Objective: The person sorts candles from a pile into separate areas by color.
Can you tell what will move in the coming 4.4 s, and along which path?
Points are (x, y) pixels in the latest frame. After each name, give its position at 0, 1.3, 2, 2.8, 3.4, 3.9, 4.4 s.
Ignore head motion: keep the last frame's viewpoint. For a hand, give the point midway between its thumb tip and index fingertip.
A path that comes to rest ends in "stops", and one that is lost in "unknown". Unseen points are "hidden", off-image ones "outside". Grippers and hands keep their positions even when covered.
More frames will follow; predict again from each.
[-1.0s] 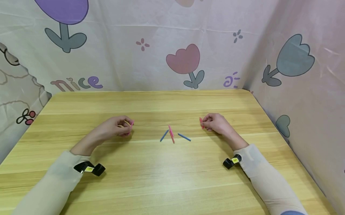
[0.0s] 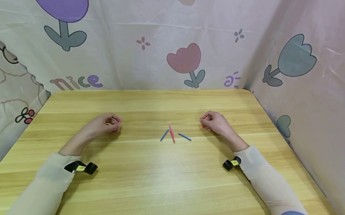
left hand: (116, 125) (108, 124) (107, 126) (108, 127) (111, 126) stops
right hand: (198, 121) (183, 126) (171, 135) (168, 138) (169, 138) (170, 139) (171, 140)

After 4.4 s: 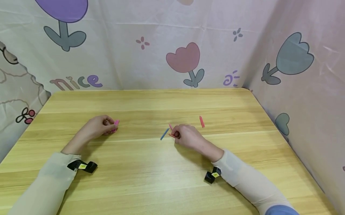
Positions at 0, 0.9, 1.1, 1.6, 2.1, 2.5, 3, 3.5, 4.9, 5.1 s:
red candle: (174, 136) (173, 136) (174, 136) (175, 133) (176, 131) (180, 126) (185, 124) (190, 121) (203, 121) (204, 121)
left hand: (111, 126) (111, 126) (111, 126) (112, 126) (111, 125) (111, 126) (110, 125) (110, 121) (135, 121) (140, 121)
right hand: (170, 139) (171, 139) (171, 139) (171, 136) (172, 133) (175, 129) (180, 127) (185, 123) (202, 117) (202, 117)

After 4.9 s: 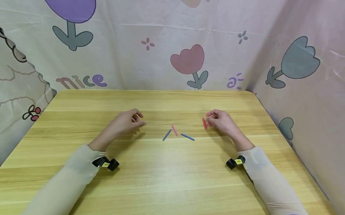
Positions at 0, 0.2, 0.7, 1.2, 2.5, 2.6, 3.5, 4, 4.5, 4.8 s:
left hand: (139, 121) (143, 121) (153, 123) (163, 125) (173, 129) (173, 130) (174, 129) (173, 131) stops

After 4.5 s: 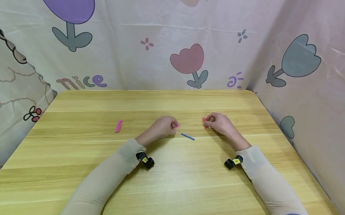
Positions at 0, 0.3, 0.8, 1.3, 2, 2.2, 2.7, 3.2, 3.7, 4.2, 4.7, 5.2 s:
pink candle: (176, 128) (175, 127) (173, 125) (171, 124) (168, 123) (164, 125) (155, 125) (146, 125) (138, 125) (131, 124) (126, 124) (120, 124)
left hand: (172, 130) (171, 130) (171, 127) (169, 124) (165, 124) (161, 125) (152, 125) (142, 125) (134, 125) (127, 125) (122, 124) (115, 123)
right hand: (203, 122) (203, 122) (203, 122) (203, 122) (203, 121) (202, 120) (199, 122) (194, 125) (190, 128) (188, 133) (186, 134) (184, 136)

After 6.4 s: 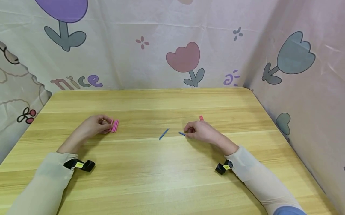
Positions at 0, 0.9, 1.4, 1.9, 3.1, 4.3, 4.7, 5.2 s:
blue candle: (185, 135) (187, 134) (188, 133) (186, 131) (179, 128) (178, 127) (177, 127) (173, 127)
left hand: (108, 124) (108, 125) (108, 125) (108, 126) (114, 124) (146, 130) (155, 132) (160, 134)
right hand: (182, 135) (183, 135) (185, 136) (183, 134) (176, 129) (173, 127) (172, 127) (169, 127)

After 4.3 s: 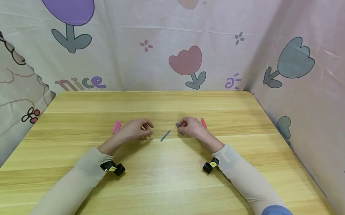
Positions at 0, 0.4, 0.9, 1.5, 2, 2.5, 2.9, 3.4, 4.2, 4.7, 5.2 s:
blue candle: (180, 129) (179, 129) (175, 129) (174, 129) (174, 129) (170, 129) stops
blue candle: (165, 136) (165, 136) (165, 136) (164, 134) (163, 135) (161, 134) (160, 133) (158, 132) (163, 129) (166, 129) (167, 129)
left hand: (148, 131) (157, 134) (162, 135) (159, 136) (157, 137) (156, 137) (154, 136) (153, 134) (158, 130) (162, 129) (163, 129)
right hand: (175, 128) (174, 129) (170, 129) (169, 129) (169, 129) (168, 130) (167, 130) (167, 130) (168, 130) (169, 127) (169, 127)

